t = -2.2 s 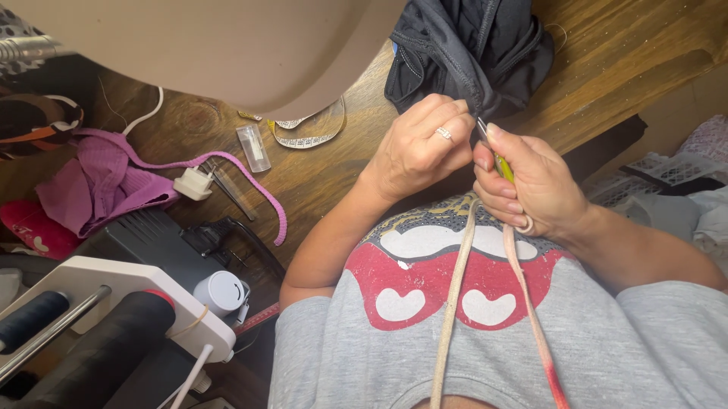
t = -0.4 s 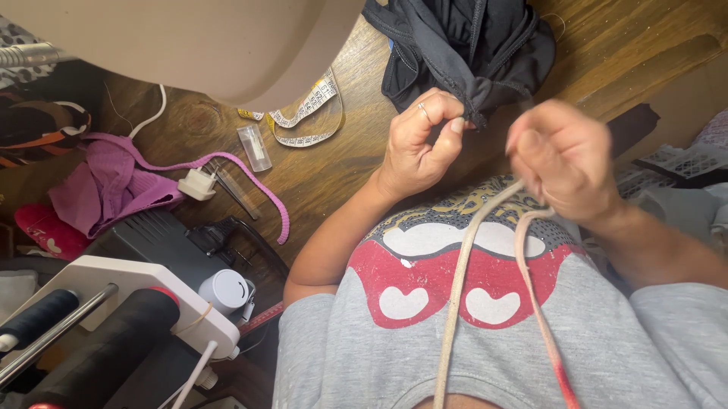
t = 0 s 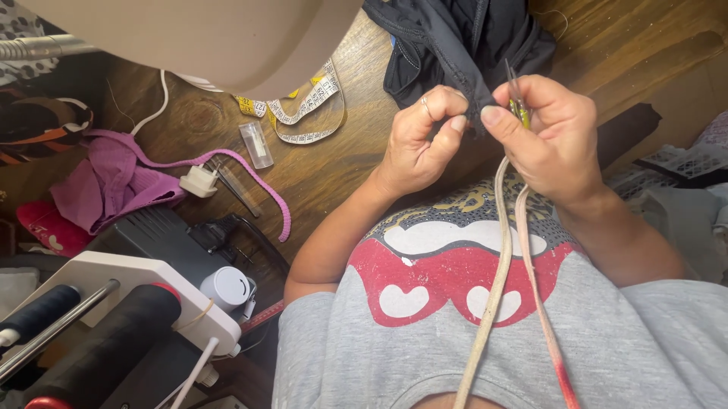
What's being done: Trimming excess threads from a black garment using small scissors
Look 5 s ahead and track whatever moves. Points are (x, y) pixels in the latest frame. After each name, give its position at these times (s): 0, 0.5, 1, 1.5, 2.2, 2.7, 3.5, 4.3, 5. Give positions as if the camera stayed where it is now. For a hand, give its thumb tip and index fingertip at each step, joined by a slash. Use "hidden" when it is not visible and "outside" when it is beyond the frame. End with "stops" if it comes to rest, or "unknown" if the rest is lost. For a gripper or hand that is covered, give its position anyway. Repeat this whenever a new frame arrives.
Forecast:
black garment: (464, 57) (460, 58) (451, 52) (448, 55) (454, 57) (458, 60) (454, 57) (451, 66) (448, 60)
small yellow-green thread scissors: (518, 109) (512, 124) (507, 99) (505, 102) (510, 172) (520, 168) (516, 103) (503, 123) (505, 102)
left hand: (461, 117)/(462, 124) (463, 119)/(449, 132) (456, 113)/(449, 124) (454, 121)/(458, 128) (464, 116)/(461, 122) (469, 118)/(472, 112) (463, 115)/(443, 118) (453, 124)/(439, 141) (455, 120)/(452, 136)
right hand: (489, 109)/(498, 99) (484, 119)/(489, 115) (477, 100)/(483, 94) (478, 98)/(479, 102) (504, 134)/(489, 167) (511, 133)/(492, 168) (488, 94)/(493, 101) (475, 109)/(481, 113) (473, 99)/(475, 103)

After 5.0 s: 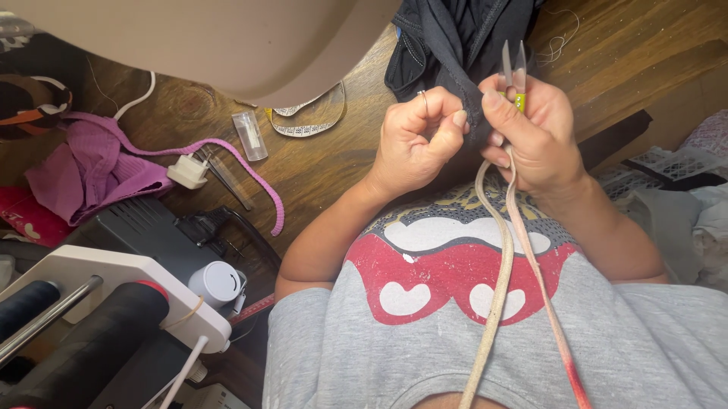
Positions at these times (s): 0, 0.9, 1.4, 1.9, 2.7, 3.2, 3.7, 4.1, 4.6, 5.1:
small yellow-green thread scissors: (515, 98) (513, 166) (519, 163) (521, 163) (516, 165) (517, 168) (514, 170) (510, 166) (529, 171) (529, 126)
left hand: (464, 115)/(459, 132) (468, 112)/(464, 124) (465, 111)/(463, 123) (466, 113)/(463, 111) (469, 118)/(431, 102) (468, 122)/(438, 105) (472, 121)/(481, 91) (469, 109)/(476, 102) (455, 97)/(468, 93) (478, 112)/(467, 102)
right hand: (483, 93)/(484, 97) (501, 127)/(489, 163) (492, 126)/(496, 158) (499, 131)/(505, 165) (492, 129)/(495, 166) (497, 132)/(492, 171) (517, 127)/(480, 161) (508, 115)/(482, 161) (523, 127)/(490, 164) (495, 103)/(507, 103)

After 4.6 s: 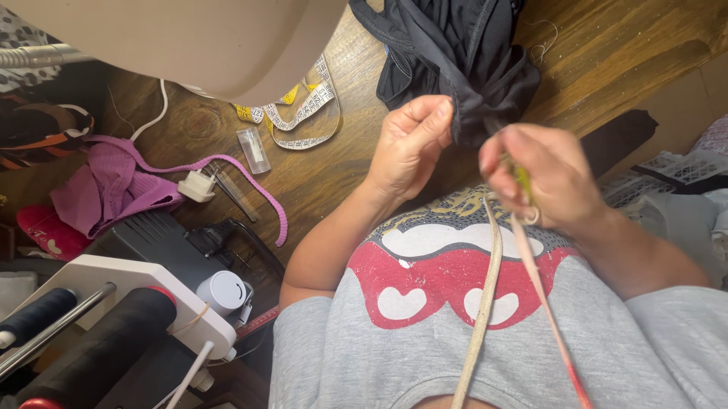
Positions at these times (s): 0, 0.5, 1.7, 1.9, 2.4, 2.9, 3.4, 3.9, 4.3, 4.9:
small yellow-green thread scissors: (518, 173) (515, 130) (507, 119) (509, 120) (505, 172) (511, 170) (505, 169) stops
left hand: (446, 107)/(458, 103) (465, 119)/(454, 111) (457, 120)/(466, 138) (460, 119)/(470, 136) (465, 131)/(469, 135) (466, 127)/(469, 128) (466, 132)/(469, 140) (464, 129)/(454, 140) (461, 134)/(458, 145) (462, 130)/(461, 142)
right hand: (508, 131)/(481, 168) (482, 111)/(493, 110) (479, 122)/(481, 126) (481, 121)/(482, 126) (501, 145)/(480, 175) (502, 134)/(485, 168) (492, 131)/(484, 167) (484, 134)/(480, 171) (490, 135)/(480, 175) (490, 137)/(482, 174)

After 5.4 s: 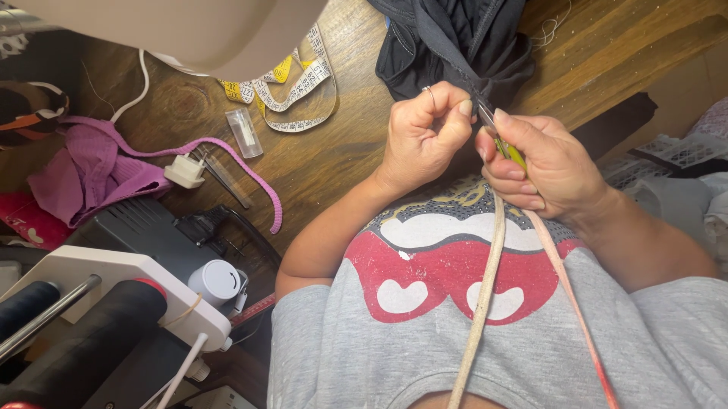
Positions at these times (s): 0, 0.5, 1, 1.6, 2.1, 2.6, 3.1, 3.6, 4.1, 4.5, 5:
small yellow-green thread scissors: (508, 150) (512, 155) (510, 154) (513, 152) (510, 154) (515, 155) (515, 153) (519, 127) (515, 132) (519, 136) (521, 149)
left hand: (467, 104)/(467, 119) (468, 104)/(468, 117) (472, 109)/(471, 119) (473, 111)/(468, 125) (470, 109)/(465, 124) (474, 109)/(471, 123) (473, 111)/(470, 122) (474, 115)/(466, 127) (460, 116)/(458, 111) (466, 134)/(458, 134) (469, 121)/(469, 122)
right hand: (496, 112)/(485, 153) (502, 120)/(490, 159) (496, 116)/(490, 156) (500, 114)/(489, 154) (495, 115)/(490, 156) (502, 116)/(491, 158) (497, 113)/(495, 157) (486, 114)/(492, 109) (483, 115)/(492, 120) (485, 127)/(488, 124) (489, 122)/(494, 110)

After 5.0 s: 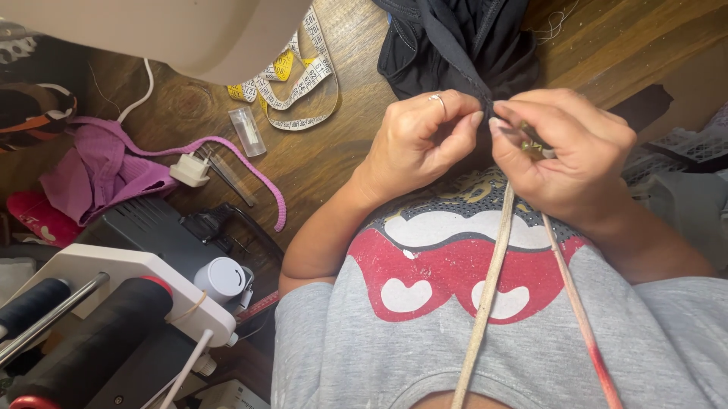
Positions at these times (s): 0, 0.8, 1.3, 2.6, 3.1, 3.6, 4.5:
small yellow-green thread scissors: (530, 145) (534, 120) (560, 127) (517, 154) stops
right hand: (497, 119)/(502, 106) (506, 112)/(501, 107) (545, 122)/(521, 131) (507, 112)/(498, 151) (511, 110)/(493, 150) (510, 113)/(498, 155) (510, 115)/(498, 156)

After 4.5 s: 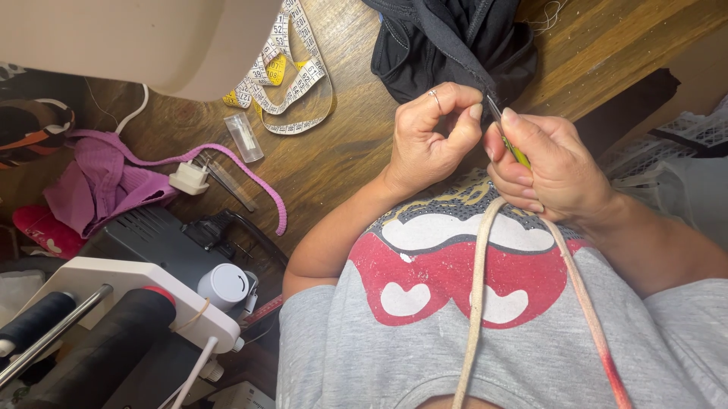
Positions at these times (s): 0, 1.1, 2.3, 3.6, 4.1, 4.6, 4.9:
small yellow-green thread scissors: (515, 150) (518, 147) (536, 118) (533, 125) (545, 97) (545, 102) (535, 119)
left hand: (475, 106)/(480, 113) (472, 104)/(478, 110) (474, 106)/(476, 113) (473, 106)/(473, 119) (477, 110)/(484, 107) (484, 108)/(470, 97) (479, 113)/(469, 97)
right hand: (505, 111)/(494, 154) (513, 110)/(488, 152) (498, 105)/(507, 95) (499, 107)/(503, 112) (499, 99)/(503, 91) (501, 96)/(505, 92) (496, 104)/(498, 101)

